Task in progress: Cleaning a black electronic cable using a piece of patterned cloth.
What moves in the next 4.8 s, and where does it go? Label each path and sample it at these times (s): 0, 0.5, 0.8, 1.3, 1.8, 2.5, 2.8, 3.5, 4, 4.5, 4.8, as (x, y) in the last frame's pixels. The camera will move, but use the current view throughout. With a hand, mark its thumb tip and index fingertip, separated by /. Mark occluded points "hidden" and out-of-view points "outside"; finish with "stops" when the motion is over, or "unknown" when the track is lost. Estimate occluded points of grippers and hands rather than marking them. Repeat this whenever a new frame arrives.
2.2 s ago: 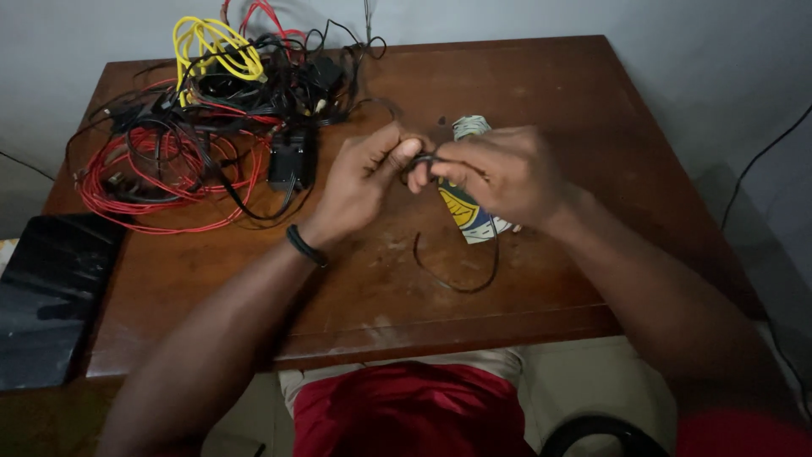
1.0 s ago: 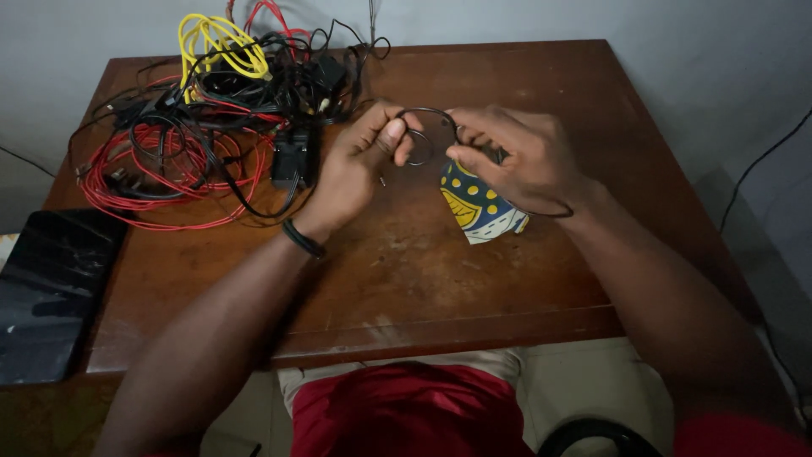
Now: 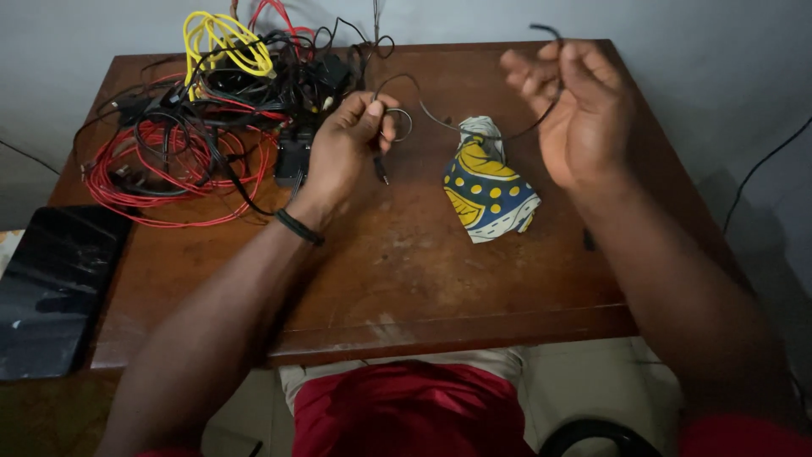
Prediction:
thin black cable: (431, 117) (413, 139) (417, 104) (423, 122) (434, 142) (437, 125) (434, 124) (414, 111) (410, 113) (419, 127) (432, 131)
left hand: (376, 102)/(394, 106) (382, 109)/(399, 114) (368, 98)/(386, 105) (389, 106)/(408, 112) (404, 128)/(418, 142) (411, 130)/(421, 135) (405, 123)/(417, 124) (379, 106)/(390, 102) (373, 99)/(388, 100) (394, 112)/(405, 111) (406, 123)/(414, 126)
right hand: (575, 50)/(555, 56) (445, 182)/(440, 176) (476, 146)/(472, 143) (450, 156)/(441, 147) (451, 149)/(444, 151) (432, 168)/(428, 142) (443, 155)/(441, 140) (450, 161)/(456, 148) (456, 161)/(448, 138) (442, 229)/(439, 219) (450, 165)/(457, 160)

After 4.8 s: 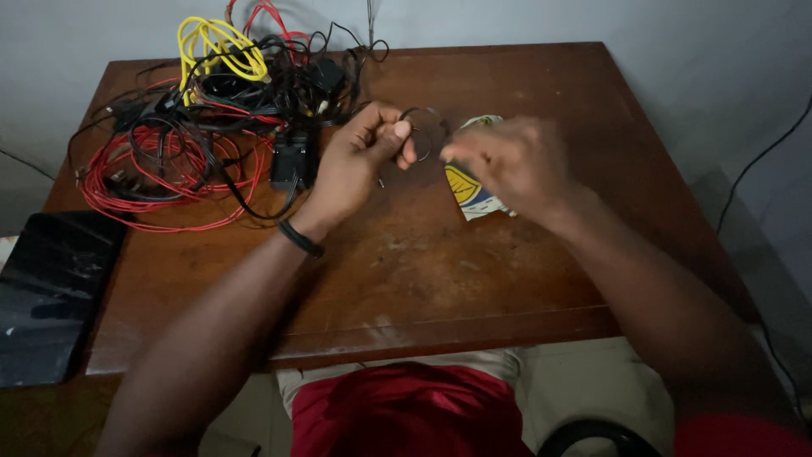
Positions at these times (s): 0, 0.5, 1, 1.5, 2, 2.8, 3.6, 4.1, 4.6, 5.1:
thin black cable: (426, 133) (432, 102) (431, 136) (432, 138) (434, 140) (438, 136) (437, 132) (421, 127) (413, 114) (411, 116)
left hand: (401, 125)/(409, 128) (394, 117)/(407, 128) (402, 129)/(413, 137) (405, 131)/(415, 138) (414, 138)/(422, 143) (418, 141)/(431, 147) (417, 140)/(424, 143) (390, 119)/(392, 127) (357, 94)/(358, 96) (382, 115)/(394, 96)
right hand: (444, 167)/(451, 162) (463, 120)/(481, 122) (445, 156)/(460, 157) (439, 165)/(456, 160) (437, 167)/(438, 133) (424, 182)/(416, 147) (476, 124)/(472, 125) (587, 47)/(554, 59) (588, 40)/(564, 64) (484, 154)/(508, 152)

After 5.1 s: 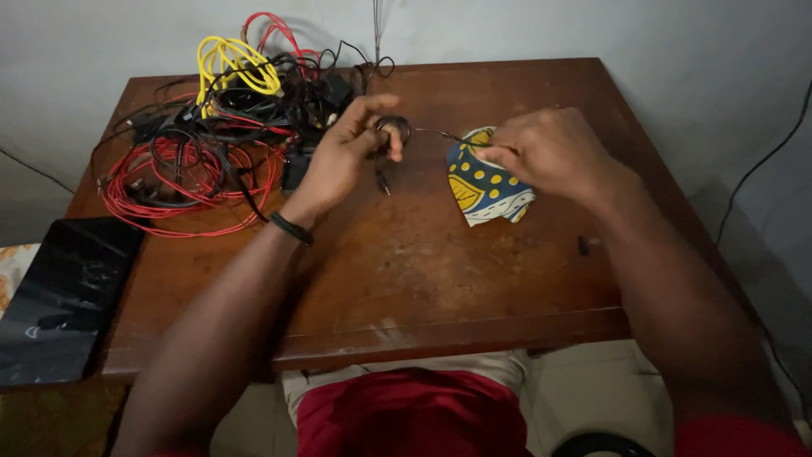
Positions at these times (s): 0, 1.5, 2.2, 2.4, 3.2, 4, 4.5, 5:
thin black cable: (412, 128) (447, 154) (457, 166) (448, 164) (421, 140) (399, 126) (372, 115) (412, 156)
left hand: (385, 127)/(396, 109) (423, 172)/(426, 163) (441, 186)/(435, 178) (436, 173)/(429, 158) (398, 130)/(400, 131) (388, 129)/(391, 118) (365, 116)/(363, 99) (410, 153)/(400, 109)
right hand: (482, 164)/(506, 161) (480, 133)/(473, 144) (497, 105)/(473, 125) (478, 124)/(464, 152) (444, 160)/(435, 143) (665, 91)/(635, 79) (495, 147)/(489, 168) (510, 90)/(510, 92)

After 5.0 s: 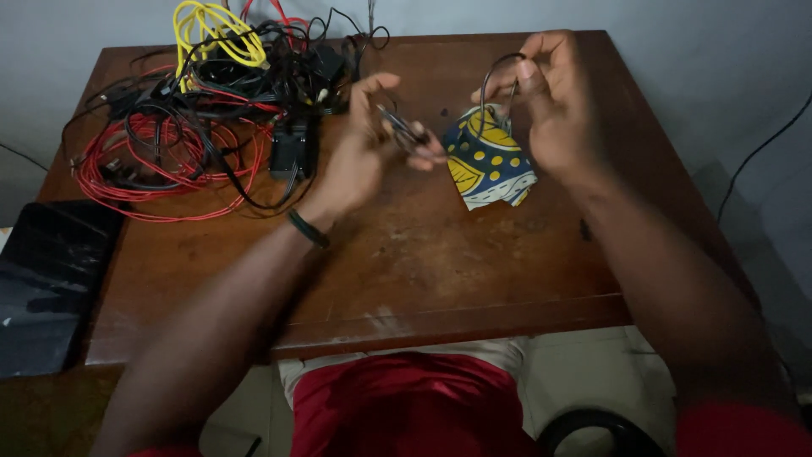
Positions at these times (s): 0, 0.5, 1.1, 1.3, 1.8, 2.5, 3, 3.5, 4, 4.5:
thin black cable: (412, 133) (442, 151) (440, 127) (441, 123) (445, 138) (444, 141) (444, 150) (443, 139) (444, 127) (354, 83)
left hand: (410, 130)/(399, 81) (436, 154)/(443, 156) (422, 131)/(438, 164) (427, 133)/(435, 165) (444, 170)/(445, 133) (455, 170)/(436, 170) (451, 186)/(442, 164) (451, 168)/(458, 137) (441, 147)/(437, 153) (324, 69)/(342, 74)
right hand: (521, 61)/(520, 63) (486, 98)/(488, 85) (465, 164)/(460, 161) (460, 206)/(446, 197) (477, 124)/(471, 120) (472, 108)/(469, 109) (470, 117)/(460, 137) (466, 120)/(453, 141) (456, 130)/(451, 154) (452, 193)/(432, 176)

